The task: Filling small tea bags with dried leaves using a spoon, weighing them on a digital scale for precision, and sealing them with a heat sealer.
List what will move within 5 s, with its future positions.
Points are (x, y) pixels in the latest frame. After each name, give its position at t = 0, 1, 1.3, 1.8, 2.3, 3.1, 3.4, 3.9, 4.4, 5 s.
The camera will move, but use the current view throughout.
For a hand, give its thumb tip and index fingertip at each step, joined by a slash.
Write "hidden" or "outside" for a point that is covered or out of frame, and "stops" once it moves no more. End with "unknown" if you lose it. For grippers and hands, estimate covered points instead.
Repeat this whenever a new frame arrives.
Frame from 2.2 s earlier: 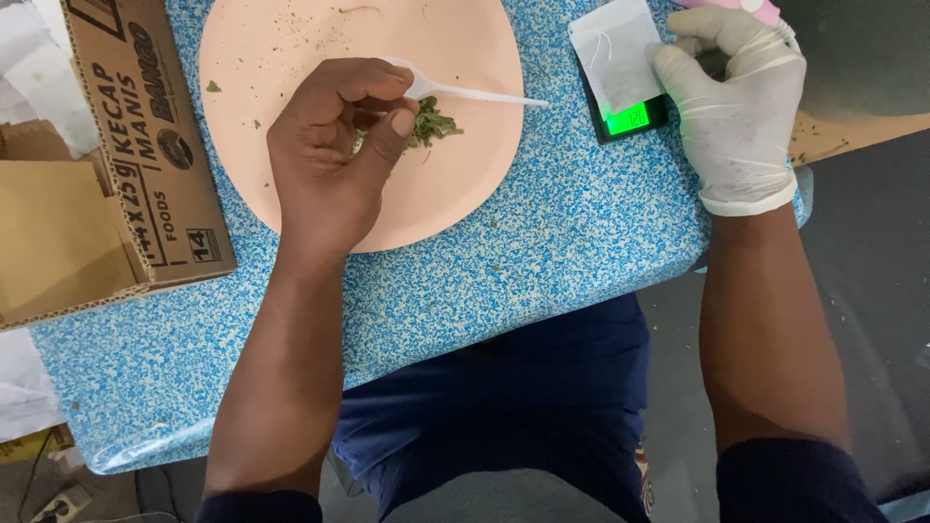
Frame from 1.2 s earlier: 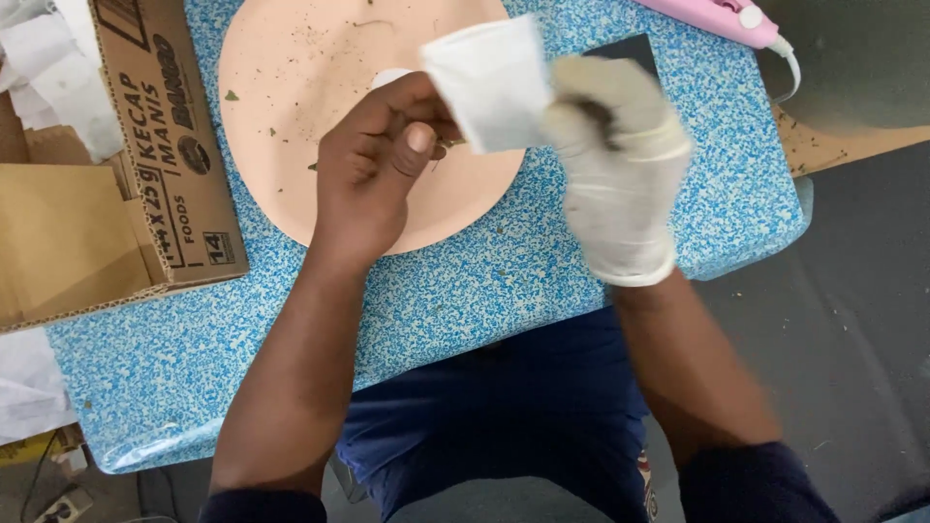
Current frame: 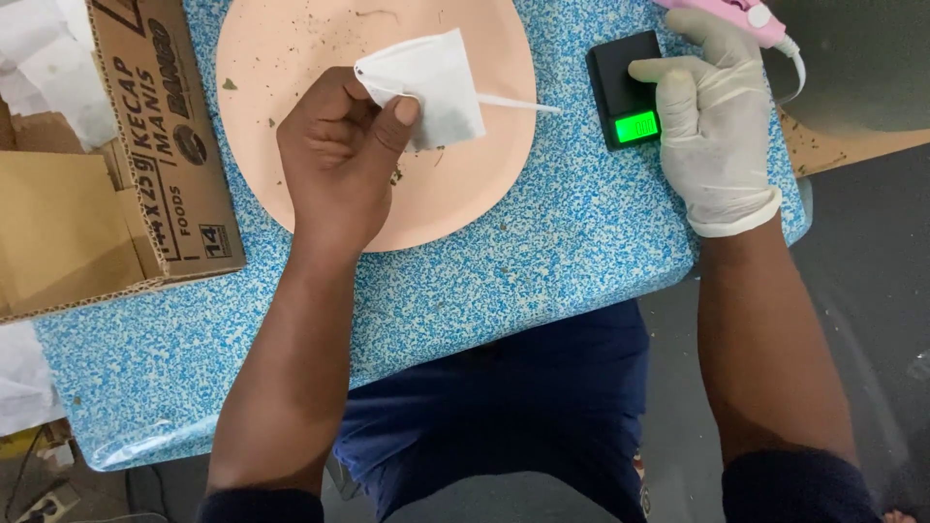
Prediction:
white tea bag: (429, 90) (428, 88) (432, 87) (431, 87) (432, 89) (448, 104) (448, 105) (479, 90) (675, 43) (647, 52)
left hand: (407, 106)/(390, 115) (409, 105)/(389, 112) (409, 106)/(393, 118) (412, 106)/(395, 112) (412, 105)/(392, 120) (430, 117)/(420, 122) (430, 118)/(423, 114) (444, 132)/(435, 98) (447, 125)/(446, 103) (447, 127)/(446, 105)
right hand: (673, 71)/(636, 62) (670, 66)/(636, 64) (748, 65)/(663, 89) (733, 65)/(663, 110) (709, 63)/(662, 93) (522, 119)/(519, 76) (479, 132)/(478, 75) (497, 130)/(502, 85) (674, 67)/(680, 29) (652, 78)/(661, 25)

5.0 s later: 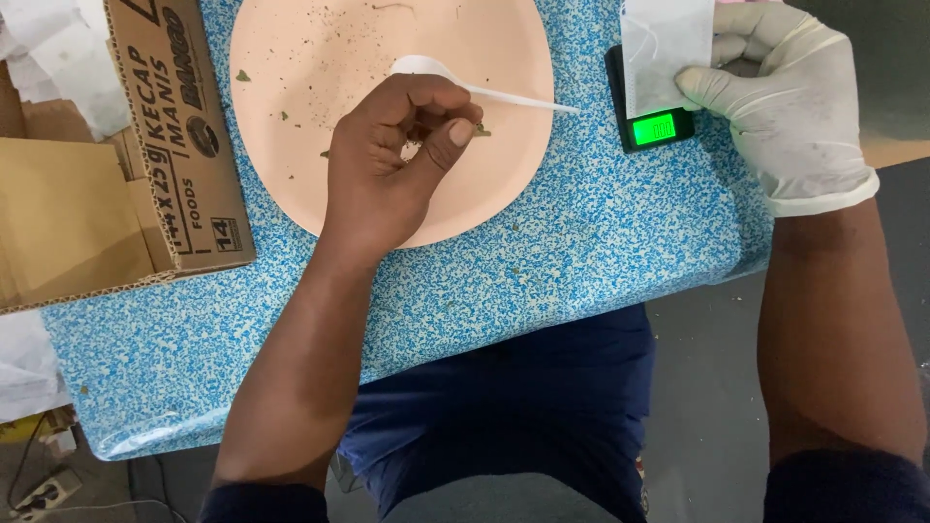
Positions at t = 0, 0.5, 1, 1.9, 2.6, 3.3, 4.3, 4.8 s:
white tea bag: (667, 52) (648, 57) (649, 60) (649, 60) (649, 60) (649, 60) (662, 56) (551, 87)
left hand: (465, 125)/(464, 102) (465, 125)/(465, 103) (465, 123)/(465, 105) (470, 128)/(470, 107) (470, 128)/(470, 106) (470, 128)/(470, 107) (473, 133)/(473, 114) (472, 134)/(479, 84)
right hand: (671, 79)/(683, 25) (678, 67)/(693, 7) (726, 38)/(705, 16) (725, 41)/(706, 29) (725, 42)/(703, 28) (692, 57)/(692, 35) (702, 63)/(709, 31) (593, 114)/(612, 91)

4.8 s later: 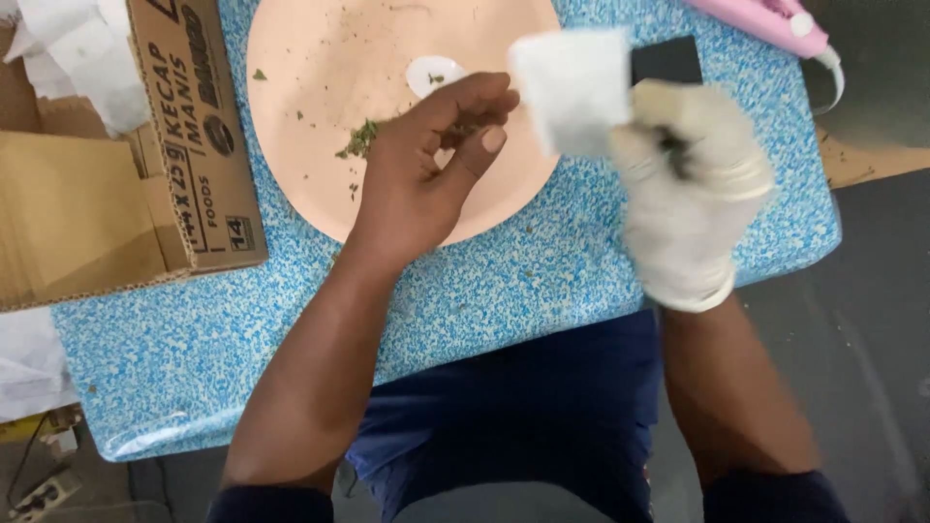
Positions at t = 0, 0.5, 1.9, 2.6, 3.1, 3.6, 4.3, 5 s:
white tea bag: (573, 90) (503, 106) (458, 97) (469, 110) (468, 125) (470, 145) (471, 147) (450, 93)
pink heat sealer: (756, 17) (756, 17) outside outside (582, 87) (526, 110) (521, 115) (499, 64)
left hand: (493, 136)/(500, 86) (479, 121)/(443, 160) (432, 98)/(421, 77) (440, 104)/(428, 85) (447, 110)/(437, 97) (458, 120)/(455, 104) (461, 119)/(450, 103) (421, 89)/(395, 41)
right hand: (613, 118)/(633, 95) (547, 138)/(564, 116) (759, 23)/outside outside (605, 157)/(617, 69) (546, 153)/(563, 87) (544, 148)/(563, 94) (517, 79)/(543, 49)

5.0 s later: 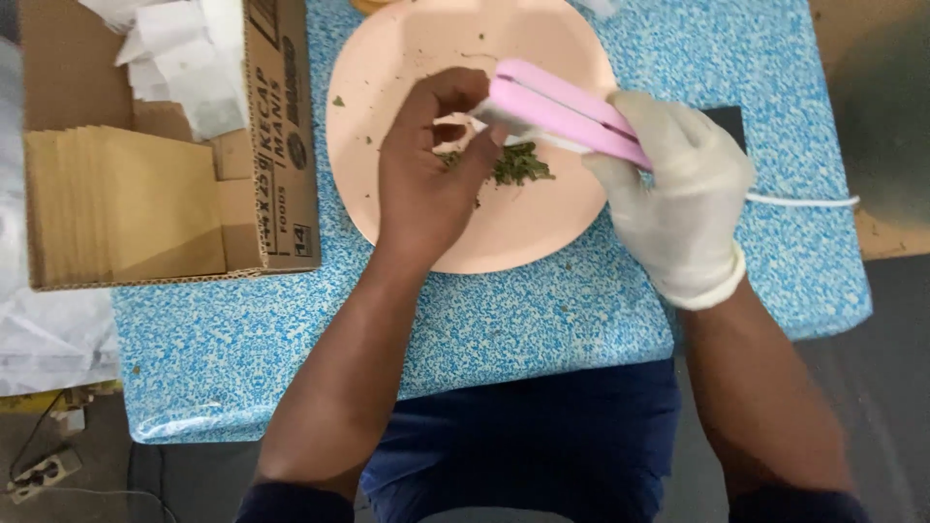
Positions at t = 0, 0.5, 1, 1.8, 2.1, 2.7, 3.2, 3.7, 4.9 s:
left hand: (495, 128)/(480, 85) (501, 134)/(497, 105) stops
right hand: (580, 126)/(609, 103) (589, 156)/(618, 107) (588, 158)/(617, 107) (587, 154)/(619, 108) stops

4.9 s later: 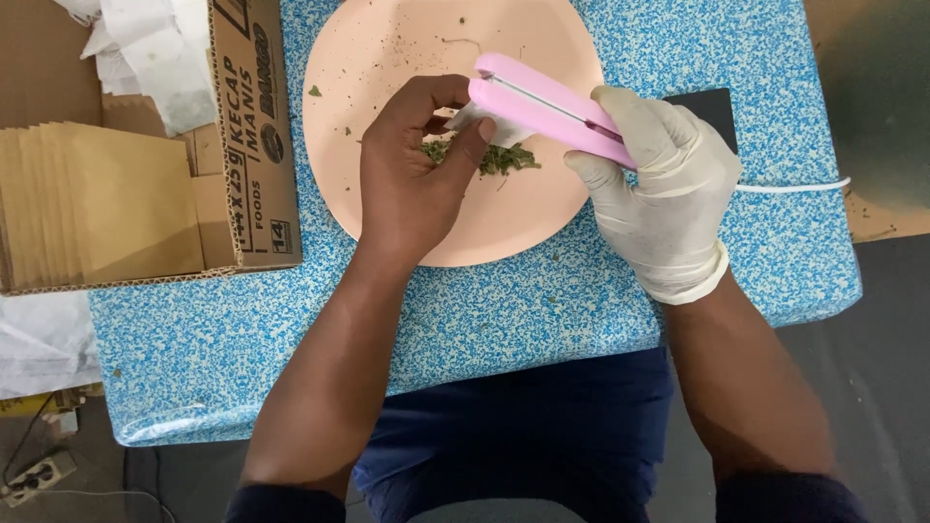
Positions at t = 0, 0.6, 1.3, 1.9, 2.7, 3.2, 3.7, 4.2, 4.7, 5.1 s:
left hand: (480, 121)/(478, 97) (482, 123)/(479, 96) (483, 125)/(481, 95) (485, 125)/(483, 95) (487, 128)/(485, 94) (487, 129)/(487, 92) (490, 129)/(487, 92) (491, 128)/(490, 98) (492, 129)/(493, 101) (495, 129)/(496, 107)

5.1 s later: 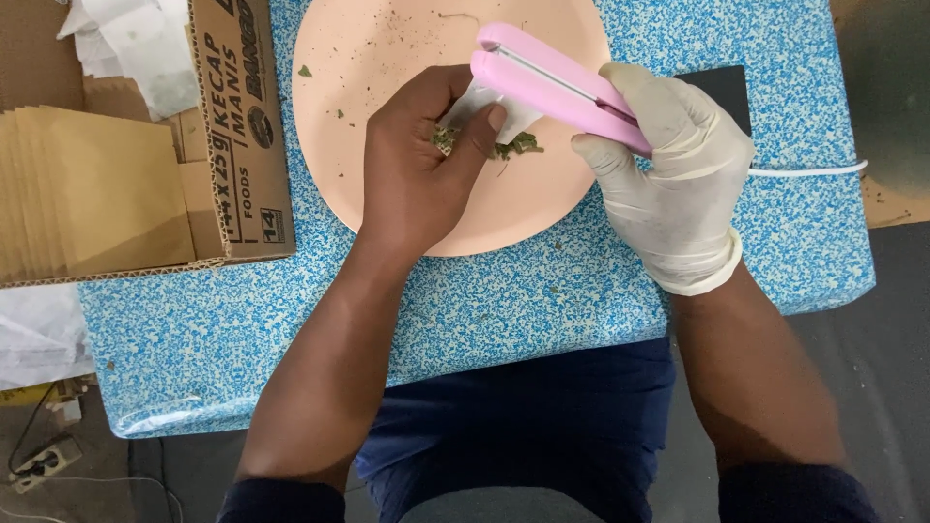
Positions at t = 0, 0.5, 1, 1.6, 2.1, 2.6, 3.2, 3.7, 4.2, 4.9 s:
white tea bag: (501, 105) (503, 104) (504, 103) (505, 103) (505, 103) (507, 104) (505, 106) (504, 106) (505, 104) (518, 90)
pink heat sealer: (559, 87) (563, 86) (565, 82) (567, 82) (567, 82) (568, 83) (563, 87) (564, 87) (585, 87) (699, 51)
left hand: (494, 110)/(495, 85) (497, 112)/(498, 89) (500, 112)/(500, 90) (503, 116)/(504, 89) (506, 118)/(507, 94) (508, 119)/(509, 92) (507, 117)/(509, 98) (506, 117)/(507, 99) (505, 116)/(508, 90) (501, 111)/(501, 99)
right hand: (578, 123)/(615, 73) (582, 123)/(616, 72) (585, 124)/(614, 73) (592, 119)/(616, 70) (585, 120)/(616, 68) (585, 123)/(617, 70) (583, 127)/(613, 74) (582, 126)/(611, 73) (585, 128)/(637, 54) (668, 66)/outside

